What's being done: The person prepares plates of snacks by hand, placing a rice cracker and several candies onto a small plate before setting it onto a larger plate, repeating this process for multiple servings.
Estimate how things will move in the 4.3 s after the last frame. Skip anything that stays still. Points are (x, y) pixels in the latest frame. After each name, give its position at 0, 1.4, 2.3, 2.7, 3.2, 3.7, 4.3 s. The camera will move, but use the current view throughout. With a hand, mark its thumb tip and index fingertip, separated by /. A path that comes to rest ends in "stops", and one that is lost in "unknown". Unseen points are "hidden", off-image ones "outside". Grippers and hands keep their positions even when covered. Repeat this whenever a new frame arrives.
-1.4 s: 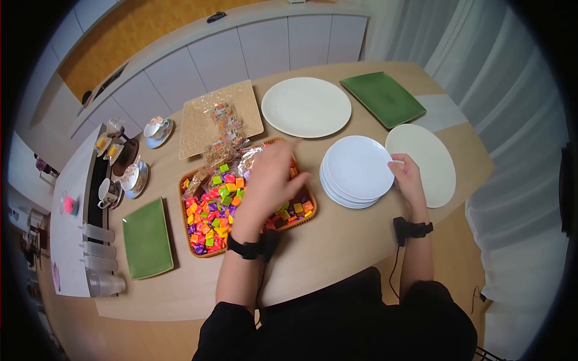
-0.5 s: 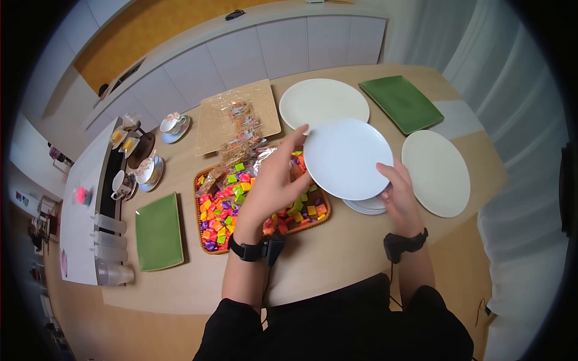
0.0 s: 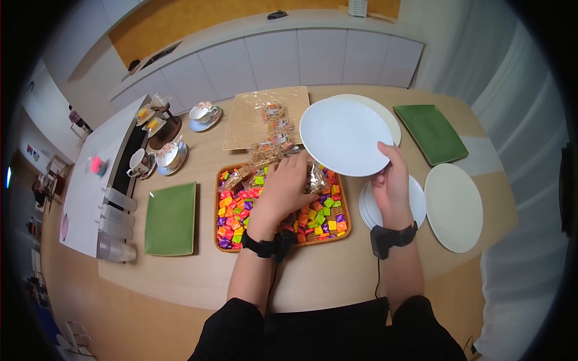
small white round plate: (346, 136) (296, 167) (315, 150) (313, 153) (297, 170) (321, 184) (324, 185)
wrapped round rice cracker: (310, 175) (274, 152) (304, 134) (302, 137) (284, 154) (316, 167) (321, 169)
pair of green candies: hidden hidden hidden (259, 198) (281, 178) (318, 193) (322, 193)
left hand: (313, 196)/(307, 154) (274, 143)/(251, 117) (269, 208)/(268, 198) (264, 201)/(258, 192) (284, 187)/(272, 164) (278, 203)/(269, 188) (278, 220)/(271, 205)
right hand: (383, 143)/(375, 138) (327, 152)/(315, 148) (352, 139)/(341, 135) (350, 140)/(340, 137) (331, 158)/(320, 152) (352, 185)/(343, 179) (354, 189)/(346, 182)

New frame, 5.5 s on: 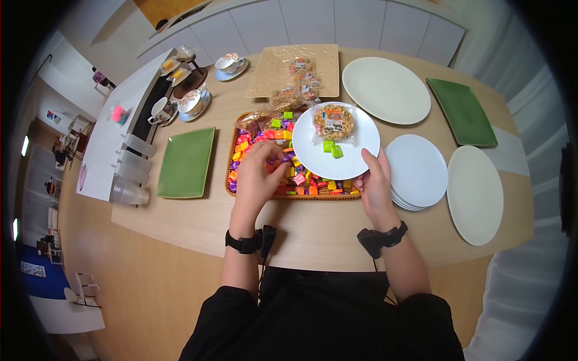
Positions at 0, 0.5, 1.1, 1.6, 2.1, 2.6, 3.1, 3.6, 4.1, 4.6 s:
pair of purple candies: (284, 160) (317, 150) (333, 161) stops
pair of orange candies: hidden hidden hidden hidden hidden hidden hidden (281, 149) (319, 151) (318, 151)
left hand: (285, 166)/(278, 158) (314, 159)/(309, 149) (275, 169)/(280, 156) (282, 160)/(279, 150) (289, 154)/(289, 148) (279, 151)/(277, 141) (287, 154)/(285, 147) (282, 151)/(280, 141) (306, 160)/(305, 150) (290, 179)/(285, 169)

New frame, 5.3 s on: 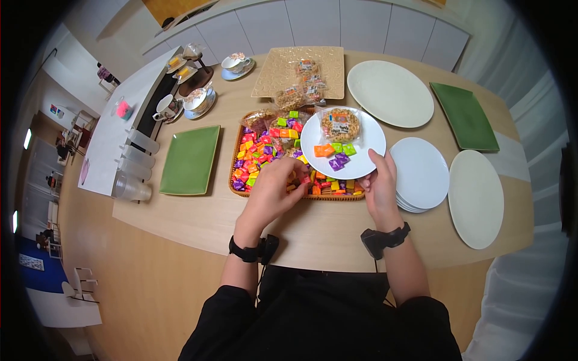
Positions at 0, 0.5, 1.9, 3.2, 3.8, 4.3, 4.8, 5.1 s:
pink-red candy: (306, 180) (304, 181) hidden (324, 155) (325, 155) (324, 155) (320, 161) (320, 160)
pink-red candy: hidden hidden hidden hidden hidden (323, 189) (339, 150) (337, 154)
left hand: (305, 185)/(302, 173) (306, 185)/(304, 176) (302, 165)/(297, 159) (313, 188)/(316, 185) (312, 187)/(315, 182) (318, 190)/(314, 185) (300, 141)/(293, 143) (240, 133)/(243, 142)

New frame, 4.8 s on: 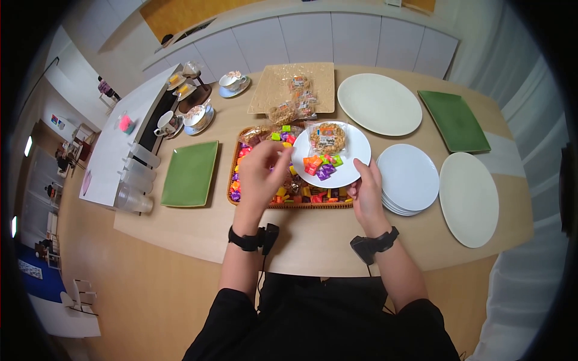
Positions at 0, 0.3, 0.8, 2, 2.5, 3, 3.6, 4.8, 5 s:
pair of yellow candies: hidden hidden hidden hidden hidden (263, 187) (267, 174) (337, 172) (337, 172)
left hand: (291, 151)/(285, 153) (237, 146)/(240, 154) (258, 159)/(253, 161) (257, 193)/(255, 185) (263, 191)/(261, 181) (261, 191)/(262, 182) (268, 177)/(261, 169) (249, 160)/(243, 161) (255, 166)/(248, 164)

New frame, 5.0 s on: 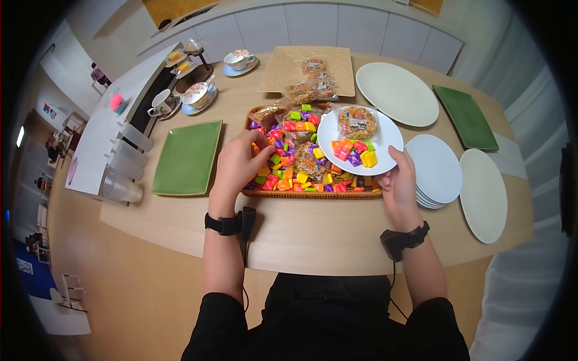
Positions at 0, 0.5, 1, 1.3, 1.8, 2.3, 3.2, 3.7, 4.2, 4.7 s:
left hand: (272, 148)/(263, 146) (268, 150)/(267, 144) (270, 151)/(267, 143) (267, 148)/(265, 139) (273, 149)/(270, 142) (276, 161)/(273, 150) (270, 154)/(264, 136) (263, 160)/(262, 148) (266, 169)/(266, 158) (271, 165)/(271, 159)

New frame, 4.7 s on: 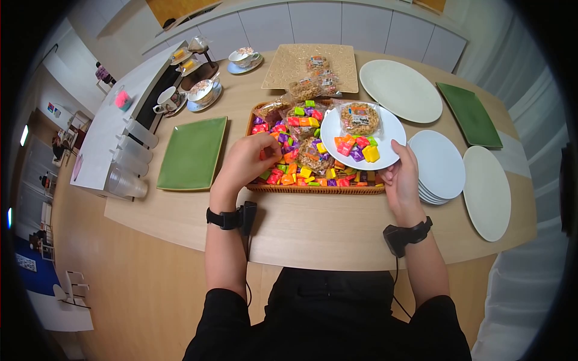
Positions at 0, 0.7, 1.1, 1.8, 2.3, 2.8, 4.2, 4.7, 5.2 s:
small white round plate: (363, 136) (363, 136) (365, 136) (371, 137) (370, 134) (433, 168) (498, 184) stops
wrapped round rice cracker: (359, 118) (359, 119) (362, 119) (371, 118) (366, 116) (436, 146) (502, 176) stops
pair of purple candies: (357, 153) (357, 153) (357, 153) (357, 153) (360, 152) (417, 187) (490, 187) stops
pair of orange candies: (343, 140) (343, 140) (344, 140) (344, 139) (344, 139) (407, 167) (489, 177) stops
pink-red candy: (344, 149) (344, 149) (344, 149) (345, 149) (346, 148) (403, 177) hidden hidden hidden
pink-red candy: (362, 142) (362, 142) (363, 142) (364, 141) (364, 140) (427, 173) (495, 184) stops
pair of yellow candies: (370, 153) (370, 154) (370, 154) (370, 155) (374, 153) (432, 191) (494, 193) stops
pair of yellow candies: hidden hidden hidden (381, 141) (381, 142) (438, 177) (496, 190) stops
left hand: (275, 160)/(274, 154) (280, 160)/(277, 153) (276, 159)/(273, 149) (373, 135)/(362, 129) (313, 117)/(303, 120) (372, 150)/(371, 180) (492, 181)/(486, 182) stops
right hand: (394, 141)/(391, 144) (395, 141)/(390, 143) (395, 141)/(390, 140) (396, 141)/(388, 137) (399, 141)/(392, 137) (457, 182)/(451, 171) (500, 197)/(498, 195) (499, 198)/(497, 199) (502, 204)/(501, 204)

